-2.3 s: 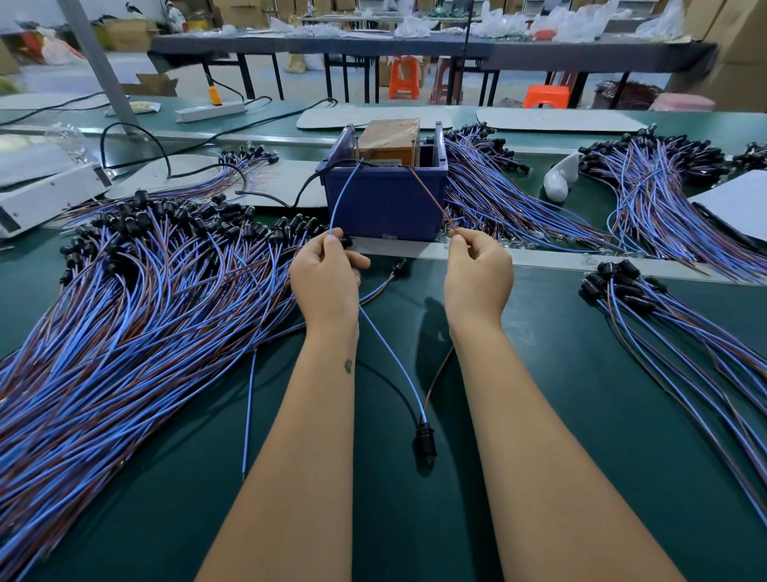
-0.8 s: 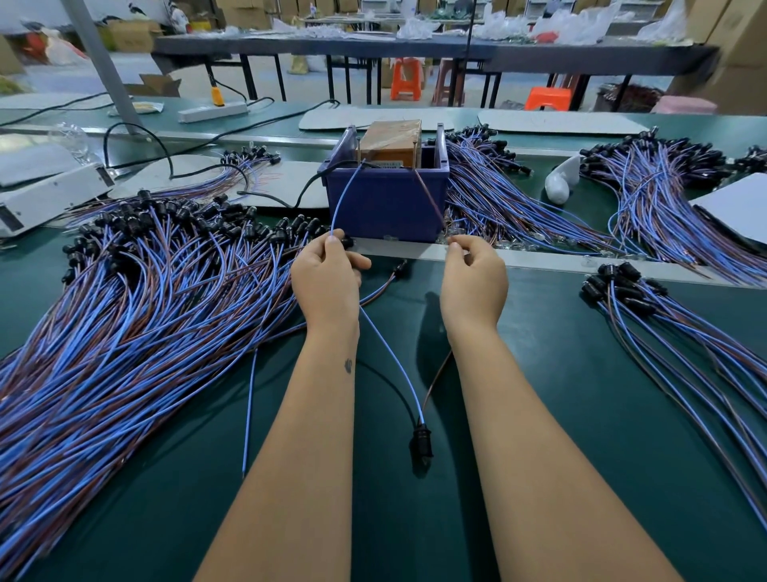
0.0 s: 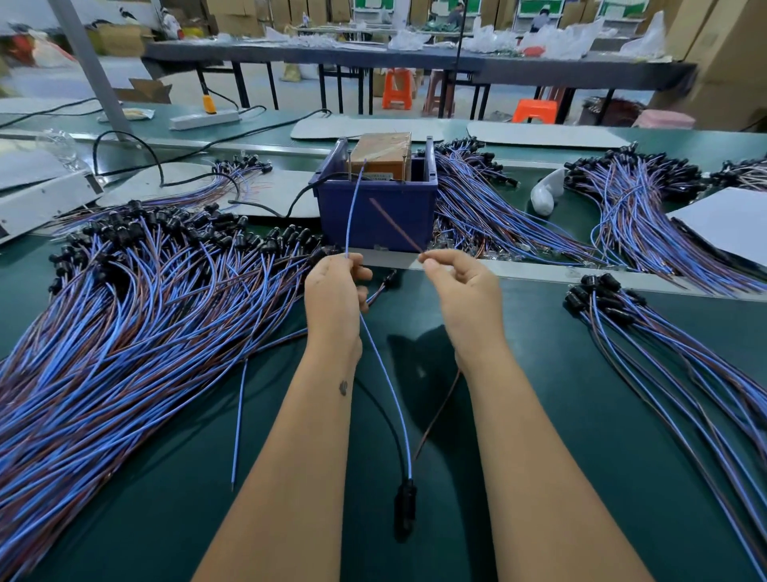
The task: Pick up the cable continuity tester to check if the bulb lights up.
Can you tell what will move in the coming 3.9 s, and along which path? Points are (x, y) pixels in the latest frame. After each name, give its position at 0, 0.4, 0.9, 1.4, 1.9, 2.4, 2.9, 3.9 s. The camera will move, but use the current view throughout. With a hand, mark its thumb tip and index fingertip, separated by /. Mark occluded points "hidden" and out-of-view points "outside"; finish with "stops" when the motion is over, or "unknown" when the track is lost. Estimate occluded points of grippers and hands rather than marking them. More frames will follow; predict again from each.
blue and brown cable with black bulb socket: (406, 494) (393, 502) (366, 489) (390, 502) (387, 466) (388, 463) stops
left hand: (345, 267)/(361, 261) (371, 243)/(380, 242) (333, 240)/(335, 247) (349, 252)/(371, 263) (314, 257)/(338, 251) (322, 251)/(346, 249) (328, 251)/(352, 248) (332, 251)/(356, 248)
right hand: (429, 263)/(420, 263) (424, 282)/(415, 284) (450, 273)/(441, 273) (471, 265)/(459, 261) (454, 257)/(441, 249) (452, 249)/(441, 234) (450, 254)/(439, 231) (454, 256)/(445, 235)

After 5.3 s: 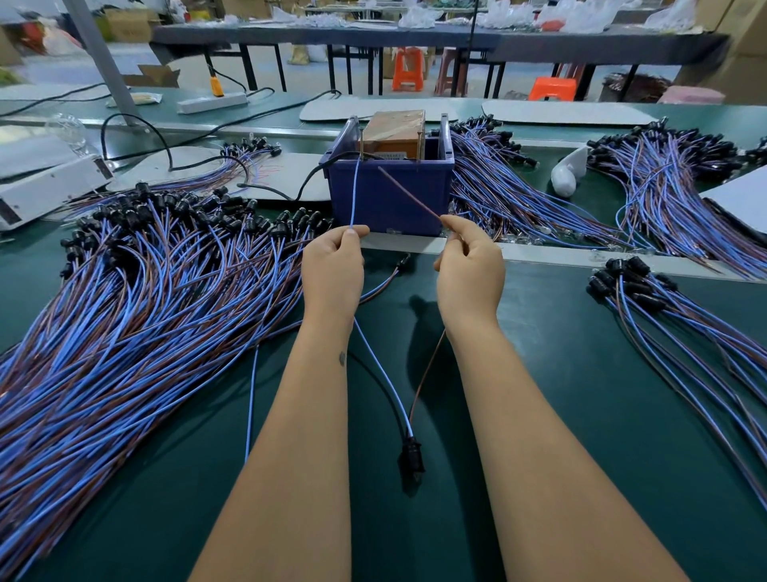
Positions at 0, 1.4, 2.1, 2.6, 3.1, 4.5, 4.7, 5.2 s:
blue and brown cable with black bulb socket: (412, 449) (455, 427) (455, 426) (454, 428) (451, 432) (441, 439) stops
right hand: (458, 237)/(440, 214) (493, 207)/(478, 204) (496, 212)/(480, 207) (486, 208)/(471, 205) (459, 210)/(445, 207) (477, 223)/(465, 229) (475, 227)/(464, 232) (466, 222)/(451, 226)

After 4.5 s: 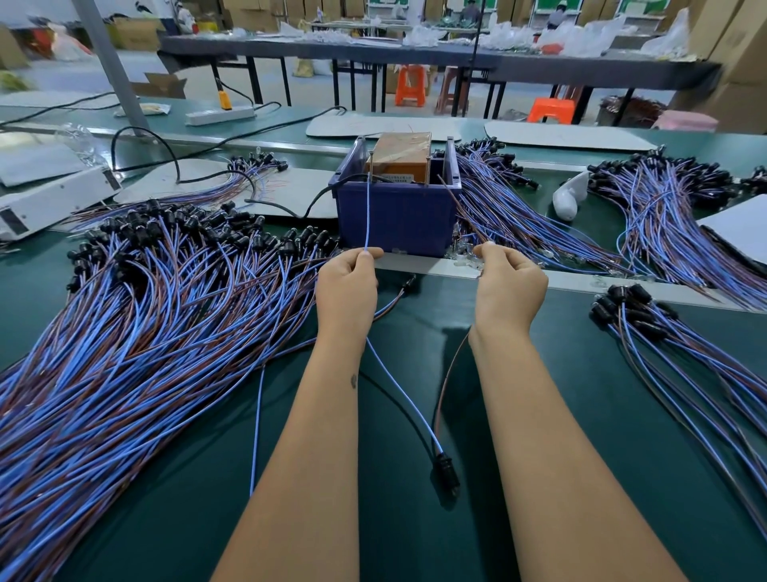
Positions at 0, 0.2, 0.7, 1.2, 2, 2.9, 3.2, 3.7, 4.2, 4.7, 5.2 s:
blue and brown cable with black bulb socket: (445, 464) (441, 466) (441, 465) (438, 469) (437, 468) (425, 496) (438, 557) (479, 461) (510, 335) (516, 313) (519, 333)
left hand: (359, 256)/(384, 253) (360, 255)/(384, 255) (359, 256)/(384, 254) (360, 256)/(385, 255) (360, 255)/(385, 254) (377, 257)/(400, 261) (456, 290)/(470, 282) (362, 262)/(372, 259) (500, 327)/(515, 307) (494, 298)/(499, 293) (444, 276)/(467, 302)
right hand: (483, 248)/(471, 254) (481, 252)/(471, 258) (471, 247)/(458, 250) (459, 249)/(446, 252) (454, 250)/(439, 254) (479, 273)/(466, 272) (461, 298)/(457, 289) (445, 367)/(443, 391) (553, 293)/(541, 313) (554, 293)/(536, 308) (575, 296)/(554, 315)

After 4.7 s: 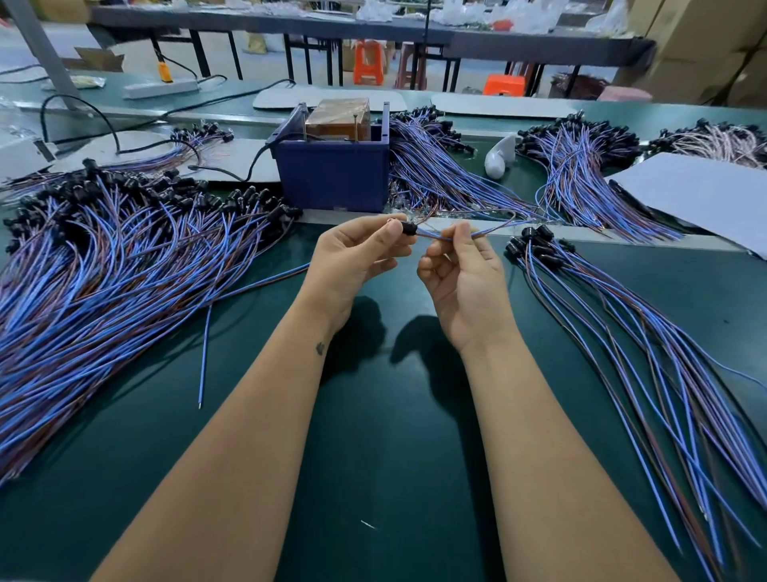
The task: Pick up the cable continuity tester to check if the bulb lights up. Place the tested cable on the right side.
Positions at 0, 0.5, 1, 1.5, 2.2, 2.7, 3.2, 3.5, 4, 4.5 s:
blue and brown cable with black bulb socket: (410, 228) (423, 253) (550, 126) (504, 189) stops
blue and brown cable with black bulb socket: (347, 236) (347, 236) (347, 236) (347, 236) (347, 236) (344, 240) (354, 252) (363, 223) (378, 410) (372, 414)
left hand: (401, 225)/(409, 224) (366, 215)/(385, 235) (369, 223)/(377, 257) (386, 232)/(389, 261) (281, 255)/(295, 231) (310, 260)/(301, 262) (302, 263)/(308, 254) (321, 214)/(340, 226) (398, 271)/(395, 315) (354, 243)/(364, 248)
right hand: (458, 224)/(441, 236) (477, 227)/(457, 242) (637, 78)/(606, 101) (535, 206)/(538, 206) (366, 261)/(355, 243) (378, 260)/(362, 251) (387, 260)/(372, 251) (398, 238)/(374, 245) (397, 243)/(392, 228) (352, 255)/(348, 260)

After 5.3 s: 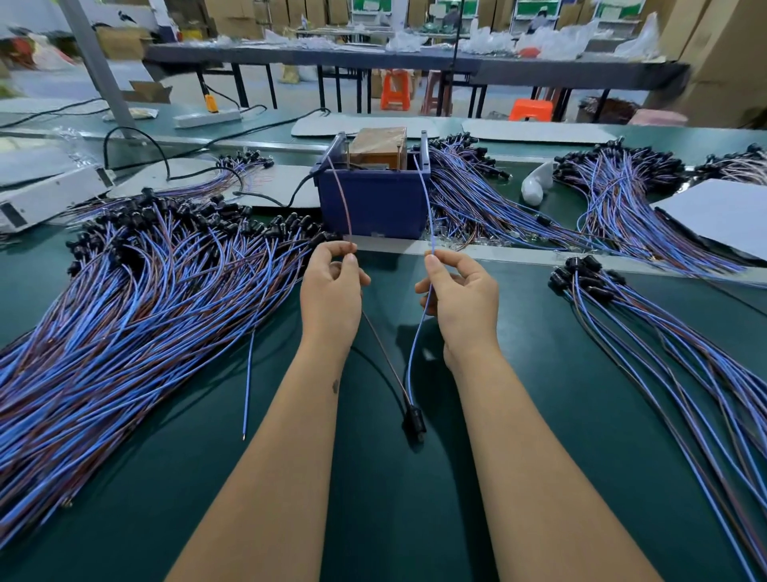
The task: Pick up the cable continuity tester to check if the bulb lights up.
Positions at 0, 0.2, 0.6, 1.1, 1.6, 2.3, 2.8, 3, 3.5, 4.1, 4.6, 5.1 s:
blue and brown cable with black bulb socket: (413, 416) (413, 412) (410, 410) (410, 412) (404, 416) (403, 417) (404, 417) (403, 418) (401, 419) (417, 444) (451, 274) (560, 247)
left hand: (345, 253)/(356, 249) (345, 253)/(357, 248) (348, 252)/(360, 244) (350, 256)/(362, 249) (348, 257)/(359, 249) (348, 258)/(359, 250) (349, 258)/(360, 251) (349, 258)/(360, 249) (350, 259)/(361, 251) (390, 259)/(402, 259) (368, 243)/(368, 247) (473, 345)/(495, 331)
right hand: (430, 256)/(427, 253) (429, 253)/(426, 250) (424, 254)/(419, 251) (420, 258)/(415, 256) (414, 263)/(408, 261) (423, 258)/(416, 254) (421, 262)/(415, 259) (419, 264)/(414, 263) (421, 266)/(414, 268) (391, 274)/(386, 274) (435, 256)/(429, 272) (562, 265)/(556, 236)

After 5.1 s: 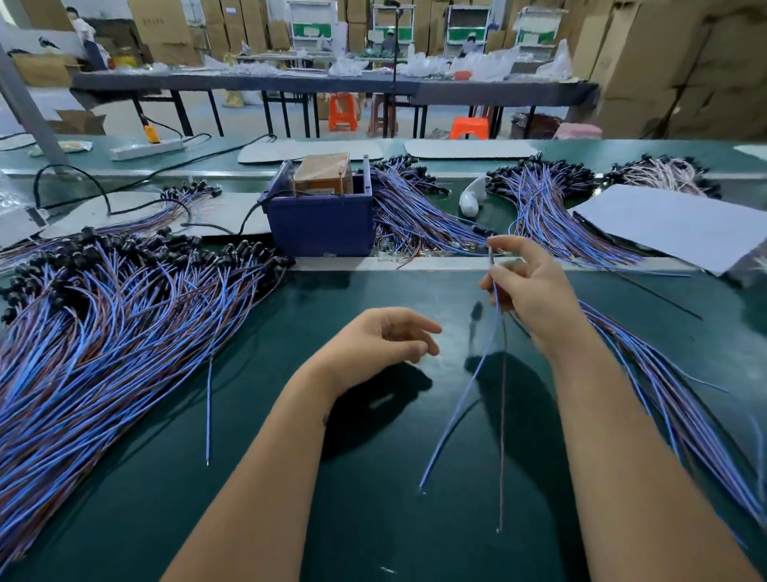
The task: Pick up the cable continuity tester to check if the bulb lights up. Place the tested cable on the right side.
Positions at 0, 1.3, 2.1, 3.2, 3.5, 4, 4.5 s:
blue and brown cable with black bulb socket: hidden (272, 265) (349, 277) (385, 441) (378, 432) (359, 417) (357, 411)
left hand: (423, 349)/(440, 334) (270, 312)/(257, 295) (285, 273)/(302, 266) (361, 287)/(383, 288) (334, 283)/(357, 288) (310, 291)/(333, 283) (299, 286)/(318, 282)
right hand: (493, 270)/(486, 246) (353, 310)/(337, 314) (370, 287)/(354, 291) (363, 295)/(354, 296) (369, 291)/(357, 293) (393, 281)/(380, 279) (388, 276)/(377, 271)

